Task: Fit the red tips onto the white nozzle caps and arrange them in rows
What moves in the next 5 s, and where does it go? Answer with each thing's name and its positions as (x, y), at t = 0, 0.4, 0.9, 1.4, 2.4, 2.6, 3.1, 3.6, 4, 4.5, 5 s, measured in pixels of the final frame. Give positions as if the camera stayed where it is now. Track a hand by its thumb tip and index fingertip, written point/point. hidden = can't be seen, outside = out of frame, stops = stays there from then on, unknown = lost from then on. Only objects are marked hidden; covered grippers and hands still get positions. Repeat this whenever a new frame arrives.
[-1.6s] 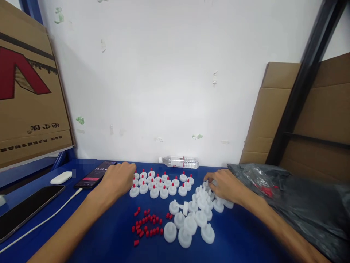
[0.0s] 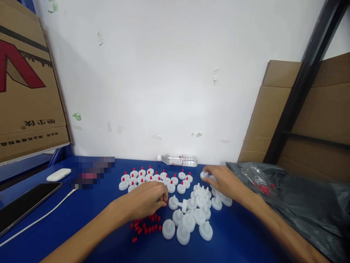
white nozzle cap: (205, 175) (198, 171) (192, 177) (182, 194) (183, 192) (182, 194) (181, 196) (188, 193) (194, 191) (206, 181) (212, 169)
small red tip: (166, 203) (166, 203) (166, 196) (166, 186) (169, 189) (170, 191) (170, 192) (181, 186) (189, 182) (202, 173) (207, 161)
left hand: (164, 204)/(166, 205) (164, 204)/(166, 205) (166, 198)/(167, 199) (168, 188)/(166, 188) (174, 194)/(170, 192) (175, 195)/(171, 193) (176, 199)/(169, 194) (178, 200)/(171, 195) (176, 192)/(173, 185) (173, 188)/(170, 183) (173, 188)/(169, 183)
right hand: (205, 177)/(203, 174) (197, 174)/(195, 166) (191, 182)/(191, 174) (180, 203)/(177, 188) (180, 200)/(178, 185) (180, 201)/(177, 186) (177, 205)/(178, 192) (177, 206)/(166, 190) (185, 191)/(186, 181) (200, 178)/(201, 173) (204, 167)/(206, 163)

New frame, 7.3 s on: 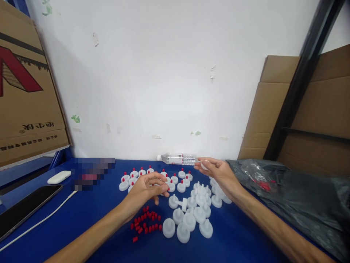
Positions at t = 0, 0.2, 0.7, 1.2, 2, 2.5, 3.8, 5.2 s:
white nozzle cap: (206, 166) (205, 166) (205, 175) (199, 182) stops
white nozzle cap: hidden hidden hidden hidden (186, 192) (180, 199) (127, 156) (122, 175)
small red tip: hidden hidden (167, 191) (166, 189) (169, 194) (175, 198) hidden (122, 168)
white nozzle cap: (183, 205) (183, 205) (183, 205) (183, 205) (183, 205) (183, 205) (183, 205) (182, 197)
left hand: (170, 186)/(167, 183) (170, 185)/(167, 182) (170, 187)/(167, 182) (170, 188)/(169, 183) (173, 188)/(170, 191) (178, 201)/(176, 202) (135, 153)/(136, 154) (136, 211)/(139, 208)
right hand: (201, 159)/(197, 160) (200, 160)/(197, 160) (198, 169)/(200, 172) (199, 176)/(199, 179) (184, 192)/(181, 190) (179, 199)/(175, 197) (186, 189)/(182, 189) (182, 200)/(174, 195)

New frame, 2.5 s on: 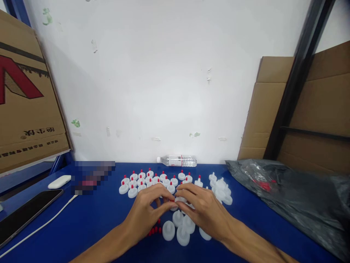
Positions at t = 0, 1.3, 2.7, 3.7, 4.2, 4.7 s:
white nozzle cap: (179, 201) (126, 159) (122, 178) stops
small red tip: (173, 200) hidden (121, 172) stops
white nozzle cap: (183, 207) (183, 207) (181, 199) (177, 196) (176, 199) (139, 190)
small red tip: hidden hidden (138, 209) (166, 194) (168, 196) hidden
left hand: (177, 204)/(175, 205) (134, 156)/(136, 157) (136, 214)/(139, 211) (168, 196)/(172, 195) (169, 196)/(166, 212) (156, 186)/(150, 199)
right hand: (178, 201)/(174, 200) (185, 191)/(181, 191) (181, 202)/(174, 197) (179, 206)/(173, 196) (179, 210)/(171, 199) (175, 207)/(169, 194)

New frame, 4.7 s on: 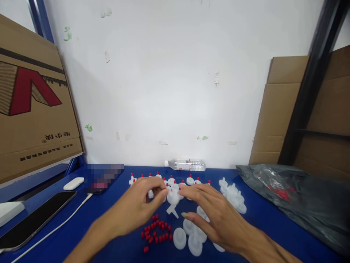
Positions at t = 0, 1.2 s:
white nozzle cap: (172, 210) (189, 187)
left hand: (166, 190)/(161, 203) (137, 206)/(139, 211)
right hand: (187, 213)/(180, 199) (190, 193)/(179, 177)

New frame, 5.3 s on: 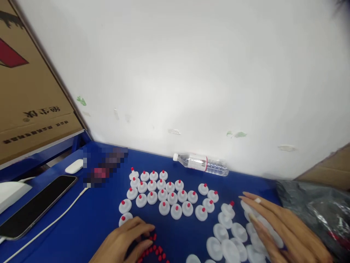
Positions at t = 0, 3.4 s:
left hand: (150, 238)/(156, 228) (100, 243)/(95, 253)
right hand: (260, 228)/(247, 203) outside/(259, 241)

